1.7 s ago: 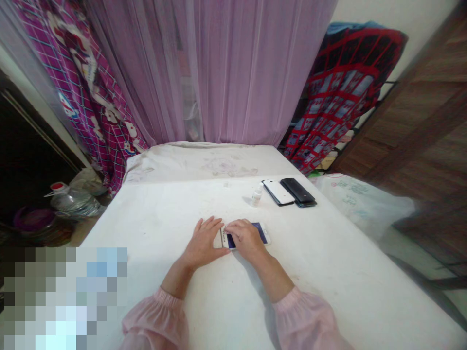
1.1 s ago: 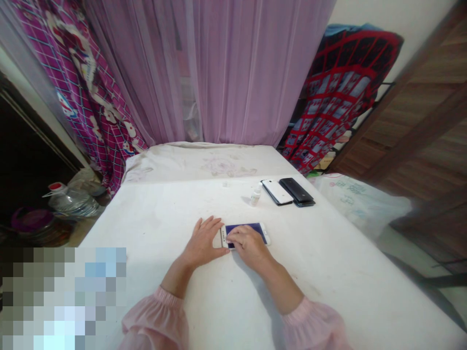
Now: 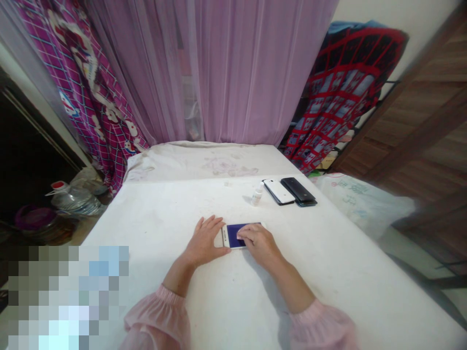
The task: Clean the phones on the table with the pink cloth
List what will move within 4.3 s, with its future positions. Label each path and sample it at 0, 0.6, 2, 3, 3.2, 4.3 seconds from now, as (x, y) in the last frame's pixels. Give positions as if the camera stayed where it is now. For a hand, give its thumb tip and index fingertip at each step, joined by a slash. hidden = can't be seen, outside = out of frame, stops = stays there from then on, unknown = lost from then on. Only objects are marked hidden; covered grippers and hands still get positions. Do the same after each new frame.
small pink cloth: (239, 236) (235, 243) (255, 226) (237, 230) (227, 244) (262, 226)
right hand: (245, 235)/(235, 238) (241, 243)/(231, 246) (257, 225)/(251, 226) (243, 228)/(235, 230) (234, 242)/(224, 244) (264, 227)/(259, 227)

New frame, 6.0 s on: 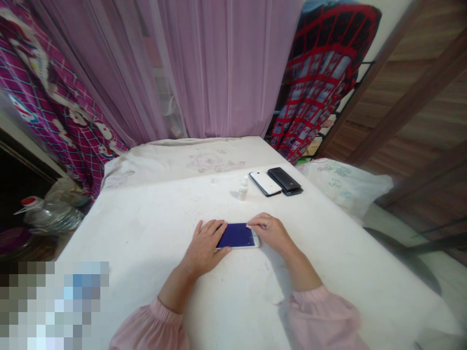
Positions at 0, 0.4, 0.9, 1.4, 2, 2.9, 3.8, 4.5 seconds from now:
white phone with dark blue screen: (236, 235) (236, 237) (235, 236) (236, 236) (233, 235) (229, 232) stops
small pink cloth: (249, 226) (250, 235) (240, 223) (247, 223) (239, 226) (242, 223) (233, 233) (234, 235)
left hand: (230, 247)/(229, 225) (229, 248)/(229, 225) (229, 248)/(229, 225) (229, 248)/(229, 226) (221, 239)/(221, 220) (227, 249)/(221, 221) (216, 250)/(213, 222) (213, 250)/(211, 223)
right hand: (251, 225)/(246, 226) (251, 236)/(248, 237) (245, 223)/(239, 224) (249, 222)/(245, 224) (243, 224)/(238, 226) (244, 224)/(238, 223) (237, 232)/(234, 232) (240, 235)/(234, 233)

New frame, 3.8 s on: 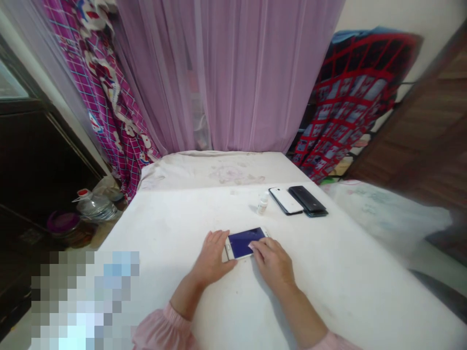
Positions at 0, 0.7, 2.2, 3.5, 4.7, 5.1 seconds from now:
small pink cloth: (251, 246) (252, 248) (273, 244) (267, 241) (263, 231) (268, 249)
left hand: (232, 260)/(231, 232) (229, 260)/(230, 233) (233, 257)/(232, 232) (251, 254)/(246, 231) (243, 256)/(234, 231) (242, 256)/(235, 232)
right hand: (255, 246)/(251, 245) (258, 249)/(252, 246) (277, 244)/(272, 241) (270, 240)/(265, 239) (265, 231)/(261, 231) (271, 250)/(265, 249)

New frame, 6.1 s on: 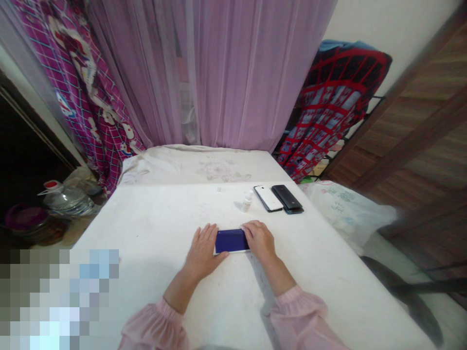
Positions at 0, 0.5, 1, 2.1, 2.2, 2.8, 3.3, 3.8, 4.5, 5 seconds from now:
small pink cloth: (243, 227) (235, 258) (230, 251) (231, 244) (227, 249) (246, 233) (231, 248) (237, 243) (245, 239) (249, 235)
left hand: (225, 251)/(220, 228) (221, 241)/(221, 233) (232, 260)/(224, 231) (228, 261)/(223, 232) (228, 261)/(223, 232) (225, 259)/(221, 231) stops
right hand: (244, 227)/(241, 228) (239, 259)/(232, 260) (235, 250)/(228, 250) (234, 243)/(229, 243) (231, 249)/(224, 248) (247, 233)/(244, 233) (236, 247)/(229, 246) (240, 244)/(235, 242) (247, 239)/(243, 238) (251, 236)/(247, 234)

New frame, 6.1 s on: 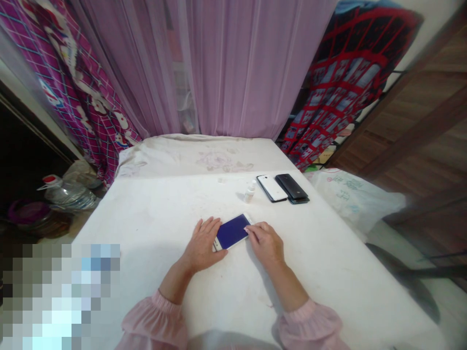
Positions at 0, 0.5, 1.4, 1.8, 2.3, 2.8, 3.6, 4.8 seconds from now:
small pink cloth: (247, 228) (236, 237) (230, 242) (226, 247) (223, 250) (237, 239) (228, 247) (225, 248)
left hand: (224, 250)/(223, 223) (224, 250)/(223, 224) (218, 251)/(219, 227) (218, 239)/(221, 228) stops
right hand: (249, 229)/(245, 228) (239, 237)/(234, 236) (234, 241)/(229, 241) (230, 247)/(224, 248) (228, 248)/(223, 250) (240, 238)/(235, 239) (232, 248)/(226, 248) (231, 249)/(224, 248)

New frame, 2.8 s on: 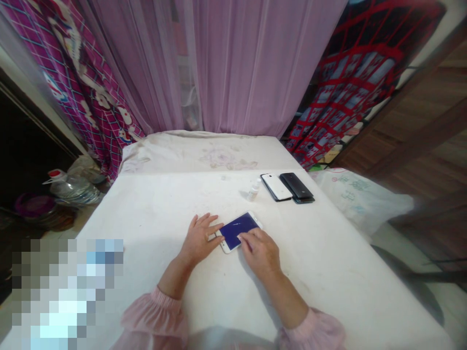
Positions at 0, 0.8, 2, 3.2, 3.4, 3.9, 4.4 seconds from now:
small pink cloth: (240, 237) (231, 245) (228, 246) (241, 239) (232, 245) (258, 227) (255, 228)
left hand: (221, 238)/(224, 226) (221, 237)/(224, 226) (221, 238)/(224, 226) (223, 238)/(224, 226) (223, 238)/(224, 226) (238, 254)/(230, 223) (237, 247)/(231, 223)
right hand: (243, 237)/(239, 237) (236, 246)/(229, 246) (235, 248)/(228, 246) (245, 239)/(239, 239) (237, 245)/(231, 246) (262, 227)/(259, 226) (259, 229)/(254, 227)

